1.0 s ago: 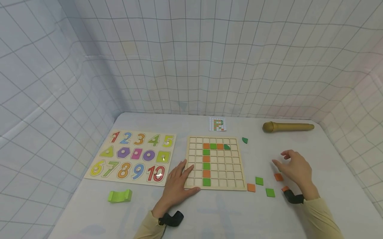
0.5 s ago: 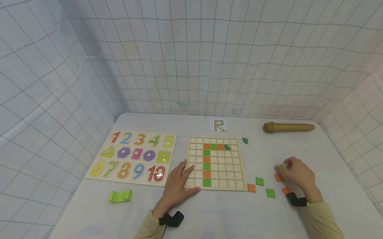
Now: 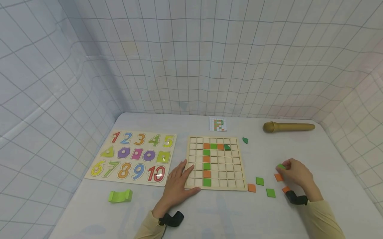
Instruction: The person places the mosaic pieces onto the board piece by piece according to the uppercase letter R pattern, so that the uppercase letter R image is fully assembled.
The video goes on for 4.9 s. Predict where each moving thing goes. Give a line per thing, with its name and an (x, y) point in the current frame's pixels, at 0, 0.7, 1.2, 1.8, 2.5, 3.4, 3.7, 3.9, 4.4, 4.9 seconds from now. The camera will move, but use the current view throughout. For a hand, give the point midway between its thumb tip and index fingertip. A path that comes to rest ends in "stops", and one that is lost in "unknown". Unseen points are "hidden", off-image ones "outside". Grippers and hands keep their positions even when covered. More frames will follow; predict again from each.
light green square tile: (281, 167) (267, 160) (241, 151) (229, 153) stops
right hand: (274, 168) (261, 161) (237, 152) (225, 151) (225, 151) (224, 152) (223, 152) (223, 152) (228, 143) (237, 137)

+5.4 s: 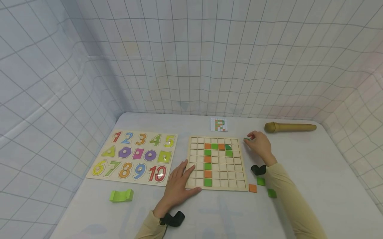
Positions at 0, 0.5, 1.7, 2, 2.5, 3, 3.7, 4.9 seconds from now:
dark green quarter-circle tile: (247, 139) (247, 139) (244, 143) (236, 149) (230, 159) stops
right hand: (241, 139) (242, 139) (239, 145) (231, 150) (223, 157) (222, 158) (222, 159) (241, 157)

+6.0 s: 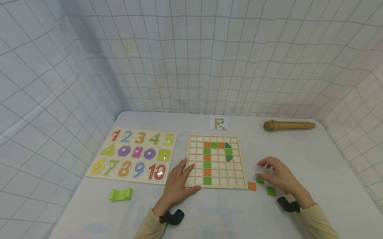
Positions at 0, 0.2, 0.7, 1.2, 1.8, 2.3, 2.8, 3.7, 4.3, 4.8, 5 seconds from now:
light green square tile: (260, 180) (260, 180) (260, 180) (260, 179) (260, 179) (260, 177) (239, 164) (215, 157) stops
right hand: (251, 171) (251, 173) (251, 176) (253, 178) (252, 179) (252, 177) (234, 165) (210, 156) stops

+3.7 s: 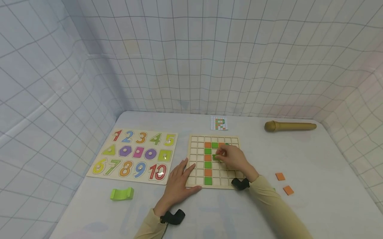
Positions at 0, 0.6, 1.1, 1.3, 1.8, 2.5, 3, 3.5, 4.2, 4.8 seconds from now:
right hand: (210, 156) (209, 157) (209, 156) (210, 157) (209, 158) (219, 157) (233, 160) (243, 170) (245, 180) (246, 186)

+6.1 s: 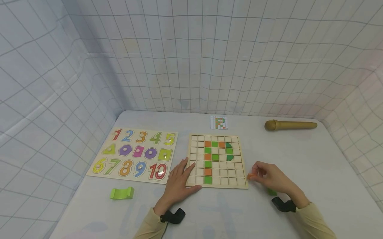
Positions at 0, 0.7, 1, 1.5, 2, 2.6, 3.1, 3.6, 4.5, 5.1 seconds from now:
orange square tile: (251, 177) (227, 157) (224, 157) stops
right hand: (245, 176) (221, 158) (217, 157) (217, 157) (217, 158) (234, 154) (261, 158) (271, 164) (272, 174) (272, 175)

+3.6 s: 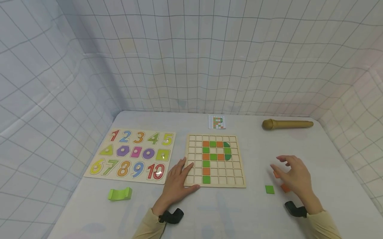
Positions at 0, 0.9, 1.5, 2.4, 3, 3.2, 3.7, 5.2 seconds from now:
orange square tile: (276, 175) (277, 174) (277, 173) (273, 170) (244, 160) (232, 160) (214, 163) (214, 164)
right hand: (268, 163) (270, 172) (270, 173) (265, 171) (238, 163) (226, 162) (209, 164) (224, 162)

